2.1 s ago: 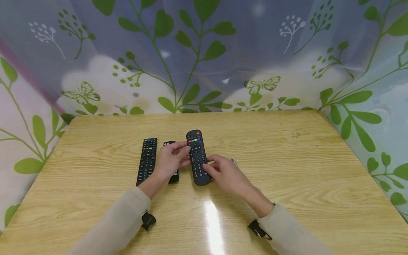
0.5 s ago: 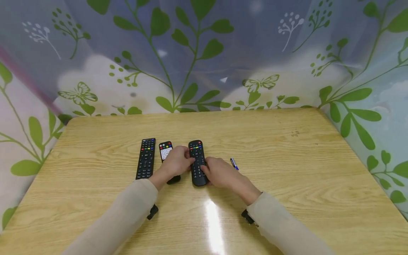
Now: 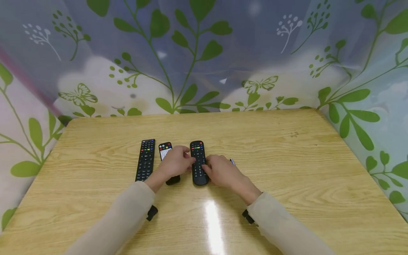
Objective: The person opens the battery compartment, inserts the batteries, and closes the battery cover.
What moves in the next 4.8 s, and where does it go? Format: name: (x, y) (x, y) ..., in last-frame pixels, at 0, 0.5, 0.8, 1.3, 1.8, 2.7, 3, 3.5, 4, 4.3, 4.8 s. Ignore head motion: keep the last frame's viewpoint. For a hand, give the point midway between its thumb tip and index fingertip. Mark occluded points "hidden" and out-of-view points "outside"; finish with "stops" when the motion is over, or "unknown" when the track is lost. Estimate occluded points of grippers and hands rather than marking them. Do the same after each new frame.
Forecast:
left hand: (194, 155) (170, 144) (163, 147) (161, 153) (164, 154) (166, 148) (164, 144) (165, 145) (170, 142) stops
right hand: (204, 164) (194, 156) (183, 158) (177, 158) (176, 166) (173, 158) (175, 154) (173, 158) (175, 159) (175, 161) (172, 163)

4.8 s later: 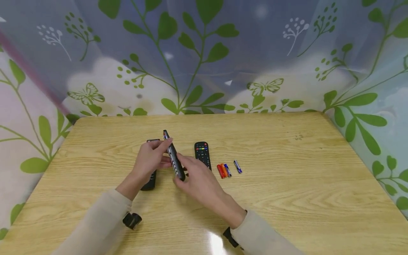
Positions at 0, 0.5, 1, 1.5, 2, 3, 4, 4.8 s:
black remote with white buttons: (174, 155) (171, 155) (170, 157) (170, 160) stops
black battery cover: hidden hidden (176, 173) (177, 175) (178, 178) (177, 181) (180, 170) (200, 155)
right hand: (177, 163) (175, 167) (174, 170) (175, 172) (176, 175) (174, 178) (179, 167) (200, 153)

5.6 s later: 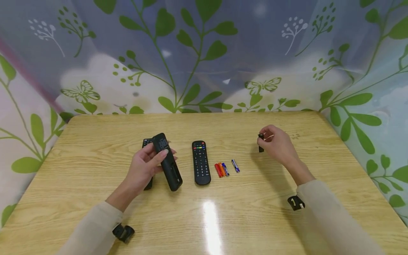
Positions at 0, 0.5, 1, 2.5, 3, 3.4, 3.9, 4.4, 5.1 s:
black battery cover: (261, 142) (265, 151) stops
blue and silver battery: (235, 166) (235, 166) (235, 166) (234, 164) (231, 164) (206, 167) (180, 174) (175, 174) (174, 176)
right hand: (256, 137) (259, 145) (258, 147) (235, 166) (230, 165) (207, 170) (183, 176) (177, 176) (177, 176)

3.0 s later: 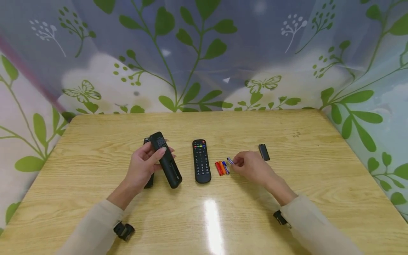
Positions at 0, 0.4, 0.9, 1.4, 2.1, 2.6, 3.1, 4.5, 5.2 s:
black remote with white buttons: (166, 160) (165, 160) (165, 160) (165, 160) (165, 162) (163, 161) (167, 162) (156, 159) (158, 157)
blue and silver battery: (231, 162) (207, 165) (181, 172) (176, 173) (174, 174) (171, 175) (174, 174) (166, 174) (169, 171)
left hand: (167, 144) (166, 143) (167, 144) (166, 144) (166, 144) (163, 144) (167, 145) (157, 141) (158, 139)
right hand: (231, 164) (207, 169) (183, 175) (177, 174) (178, 175) (177, 177) (180, 176) (216, 153) (223, 162)

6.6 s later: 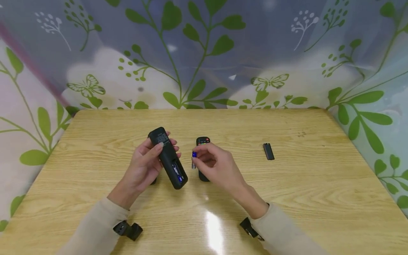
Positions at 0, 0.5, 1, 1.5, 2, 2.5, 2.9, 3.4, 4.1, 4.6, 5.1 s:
blue and silver battery: (177, 173) (178, 174) (178, 174) (177, 173) (178, 172) (178, 170) stops
blue and silver battery: (194, 159) (182, 165) (180, 169) (180, 169) (179, 167) stops
right hand: (194, 155) (181, 162) (179, 165) (178, 174) (181, 175) (185, 173) (186, 171) (199, 168) (259, 141) (263, 147) (263, 147)

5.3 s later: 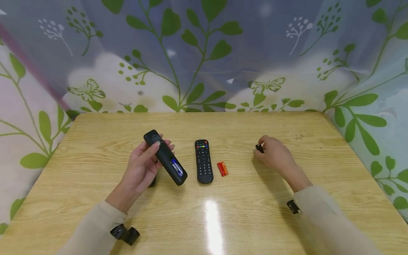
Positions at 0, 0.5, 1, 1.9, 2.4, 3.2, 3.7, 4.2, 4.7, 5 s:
black remote with white buttons: (166, 157) (167, 159) (168, 159) (169, 161) (168, 158) (164, 156) (166, 153) (172, 159) (173, 162) (174, 162)
black battery cover: (259, 148) (216, 155) (182, 159) (180, 169) (179, 172) (175, 169) hidden hidden hidden hidden
left hand: (163, 139) (165, 140) (165, 141) (166, 143) (165, 142) (162, 141) (161, 139) (167, 147) (170, 150) (171, 150)
right hand: (254, 147) (214, 153) (182, 158) (179, 164) (176, 166) (173, 162) (173, 155) (175, 160) (176, 168) (179, 167)

